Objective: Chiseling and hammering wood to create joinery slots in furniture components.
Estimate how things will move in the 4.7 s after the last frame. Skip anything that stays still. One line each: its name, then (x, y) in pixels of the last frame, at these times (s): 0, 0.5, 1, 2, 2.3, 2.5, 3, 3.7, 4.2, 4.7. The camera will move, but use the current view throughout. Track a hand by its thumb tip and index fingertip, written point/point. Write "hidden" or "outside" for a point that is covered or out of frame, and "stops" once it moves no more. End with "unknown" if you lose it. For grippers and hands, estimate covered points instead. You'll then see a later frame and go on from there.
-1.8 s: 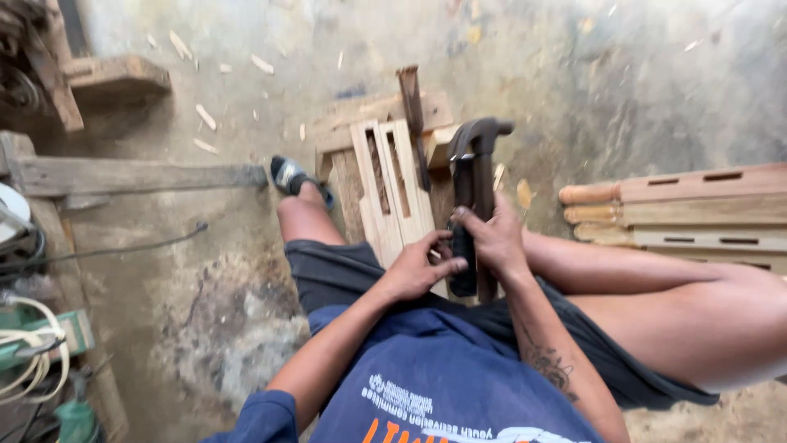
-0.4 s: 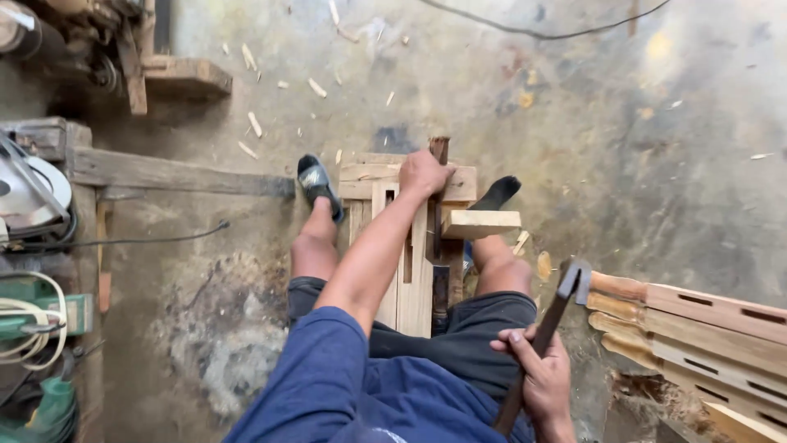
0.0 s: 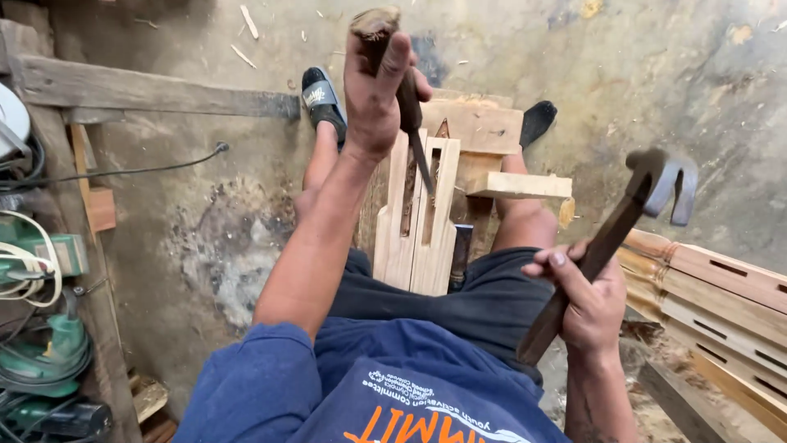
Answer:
claw hammer: (611, 237) (538, 187) (552, 83) (519, 84) (505, 80) (492, 106) (592, 275) (517, 330) (441, 330) (433, 328)
chisel with brown wooden handle: (403, 98) (400, 129) (402, 117) (401, 122) (405, 130) (416, 131) (230, 219) (395, 329) (390, 302) (393, 313)
left hand: (401, 44)/(405, 35) (454, 98)/(445, 93) (454, 95)/(444, 70) (449, 93)/(441, 73) (446, 104)/(436, 84) (450, 111)/(435, 93) (252, 138)/(239, 131) (427, 308)/(420, 300) (416, 299)/(426, 296) (428, 295)/(421, 292)
right hand: (561, 253)/(567, 256) (498, 214)/(506, 212) (524, 92)/(534, 105) (497, 110)/(518, 128) (485, 104)/(508, 122) (490, 84)/(504, 102) (568, 277)/(560, 291) (495, 354)/(515, 340) (445, 343)/(467, 334) (437, 344)/(456, 336)

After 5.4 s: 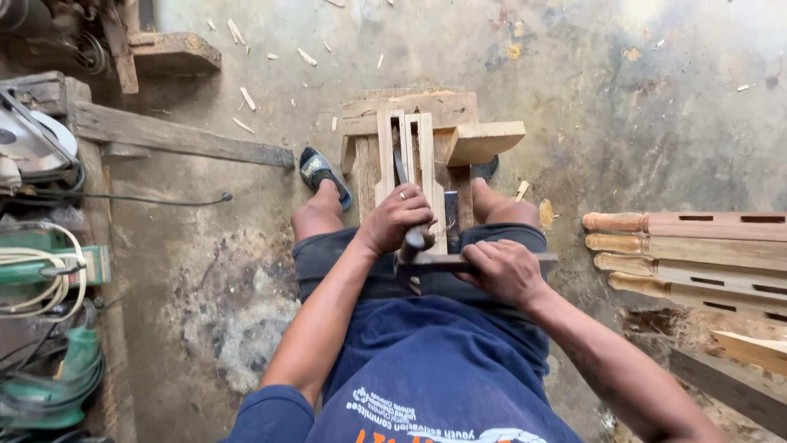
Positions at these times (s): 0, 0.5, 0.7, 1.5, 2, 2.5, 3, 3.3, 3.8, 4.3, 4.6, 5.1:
claw hammer: (449, 263) (446, 248) (446, 273) (489, 237) (487, 235) (483, 226) (484, 221) (482, 228) (489, 226) (507, 237) (508, 231) (543, 245)
chisel with brown wooden handle: (408, 209) (403, 202) (401, 200) outside (359, 68) (380, 50) (362, 33) (387, 68) (355, 89) (441, 104) (435, 115) (430, 106)
left hand: (431, 225)/(429, 218) (424, 221)/(424, 214) (420, 218)/(422, 210) outside (408, 62)/(388, 72) (441, 65)/(425, 64) (414, 42)/(404, 53) (418, 46)/(405, 59) (336, 41)/(346, 41) (456, 80)/(436, 57) (442, 104)/(425, 70) (457, 225)/(464, 210)
right hand: (458, 271)/(473, 255) (458, 261)/(470, 251) (451, 274)/(461, 261) (478, 243)/(498, 247) (481, 247)/(503, 254) (476, 238)/(500, 243) (476, 233)/(500, 237) (476, 239)/(501, 243) (480, 240)/(503, 246) (495, 246)/(514, 252) (496, 238)/(513, 243) (525, 249)/(540, 259)

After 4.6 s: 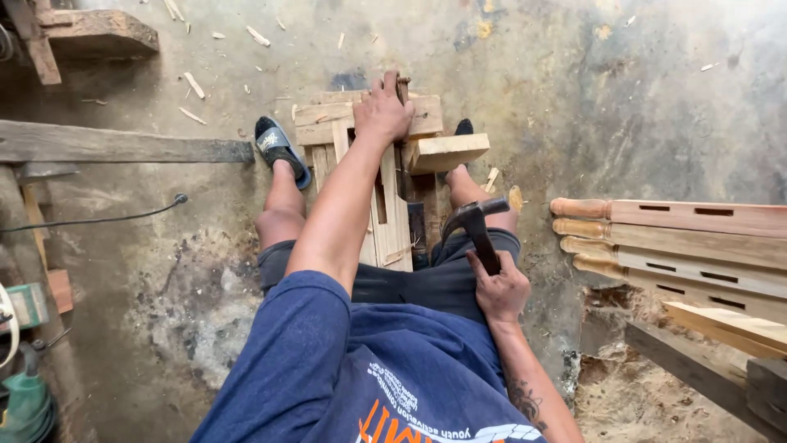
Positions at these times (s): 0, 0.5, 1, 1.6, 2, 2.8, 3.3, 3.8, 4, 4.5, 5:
claw hammer: (482, 244) (517, 257) (543, 264) (491, 224) (454, 198) (436, 138) (381, 127) (428, 111) (383, 111) (396, 131) (432, 189)
chisel with black wrapped handle: (416, 225) (427, 221) (435, 218) (356, 101) (367, 87) (375, 109) (352, 118) (349, 108) (350, 116) (348, 111) (351, 89)
left hand: (410, 105)/(390, 67) (430, 237)/(436, 223) (448, 265)/(456, 259) (390, 134)/(376, 85) (397, 91)/(389, 81) (399, 110)/(392, 96) (382, 113)/(373, 111) (380, 108)/(367, 106) (381, 113)/(365, 102) (376, 119)/(365, 107) (384, 94)/(374, 89)
right hand: (469, 252)/(487, 255) (499, 262)/(514, 269) (522, 274)/(537, 283) (466, 240)/(472, 237) (430, 211)/(440, 221) (420, 163)/(427, 154) (386, 148)/(400, 149) (406, 150)/(403, 142) (392, 145)/(406, 138) (392, 168)/(408, 154) (422, 208)/(419, 207)

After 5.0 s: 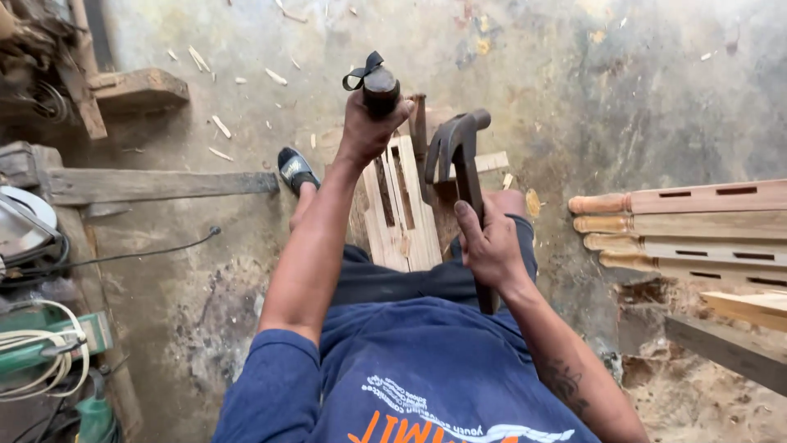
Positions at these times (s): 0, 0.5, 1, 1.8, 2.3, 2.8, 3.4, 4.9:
claw hammer: (467, 191) (537, 157) (468, 174) (458, 190) (487, 171) (425, 176) (497, 239) (447, 197)
chisel with black wrapped handle: (380, 105) (386, 138) (393, 146) (371, 125) (379, 127) (376, 121) (385, 133) (376, 146)
left hand: (411, 107)/(401, 103) (412, 137)/(402, 127) (417, 143)/(404, 129) (401, 128)/(389, 116) (407, 126)/(394, 118) (405, 134)/(396, 111) (409, 135)/(393, 115) (409, 155)/(394, 132)
right hand: (460, 209)/(454, 209) (498, 194)/(494, 196) (449, 196)/(462, 196) (448, 209)/(449, 193) (475, 192)/(470, 206) (421, 201)/(435, 201) (488, 243)/(481, 263) (437, 214)/(444, 214)

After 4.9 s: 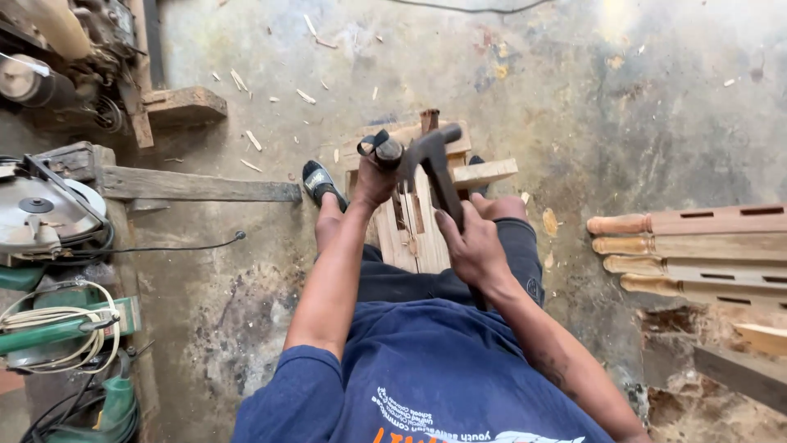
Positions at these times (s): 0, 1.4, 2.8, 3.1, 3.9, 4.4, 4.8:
claw hammer: (448, 197) (432, 190) (513, 233) (462, 234) (490, 239) (508, 270) (515, 253)
chisel with black wrapped handle: (386, 158) (386, 164) (412, 197) (407, 194) (380, 196) (408, 208) (378, 200)
left hand: (416, 165)/(402, 146) (411, 174)/(404, 155) (433, 196)/(422, 187) (428, 202)/(421, 193) (410, 205)/(401, 195) (429, 206)/(417, 195) (409, 205)/(398, 197)
right hand: (438, 212)/(446, 214) (428, 214)/(448, 216) (499, 254)/(485, 253) (464, 252)/(465, 251) (475, 258)/(478, 268) (496, 271)/(495, 289) (507, 270)/(500, 286)

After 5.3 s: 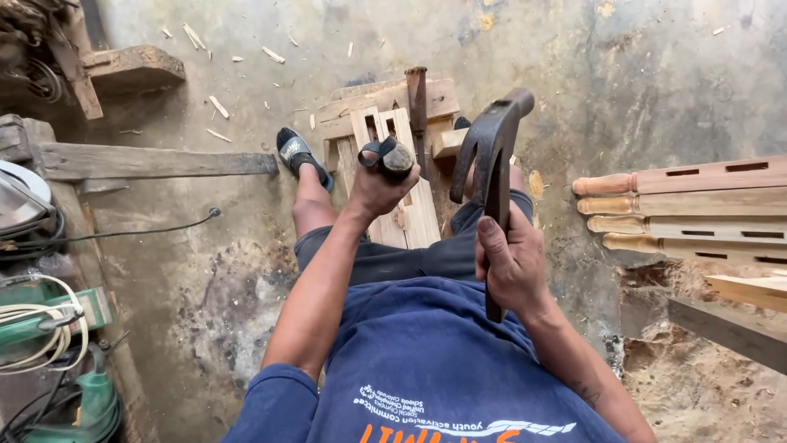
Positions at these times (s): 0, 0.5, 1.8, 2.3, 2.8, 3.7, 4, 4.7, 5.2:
claw hammer: (496, 197) (452, 196) (469, 211) (506, 216) (493, 225) (507, 218) (506, 218) (504, 214) (498, 205)
chisel with black wrapped handle: (393, 166) (394, 163) (381, 188) (391, 161) (394, 150) (365, 125) (386, 121) (380, 109) (383, 104)
left hand: (421, 168)/(408, 157) (417, 171)/(410, 158) (408, 192)/(398, 177) (410, 172)/(398, 160) (418, 152)/(407, 142) (392, 123)/(381, 116) (402, 128)/(390, 114) (398, 106)/(386, 91) (401, 110)/(386, 93)
right hand: (485, 218)/(478, 231) (452, 213)/(456, 226) (455, 239)/(464, 243) (490, 237)/(492, 255) (482, 239)/(484, 255) (493, 232)/(493, 249) (494, 233)/(494, 252) (494, 225)/(491, 243) (487, 222)/(483, 237)

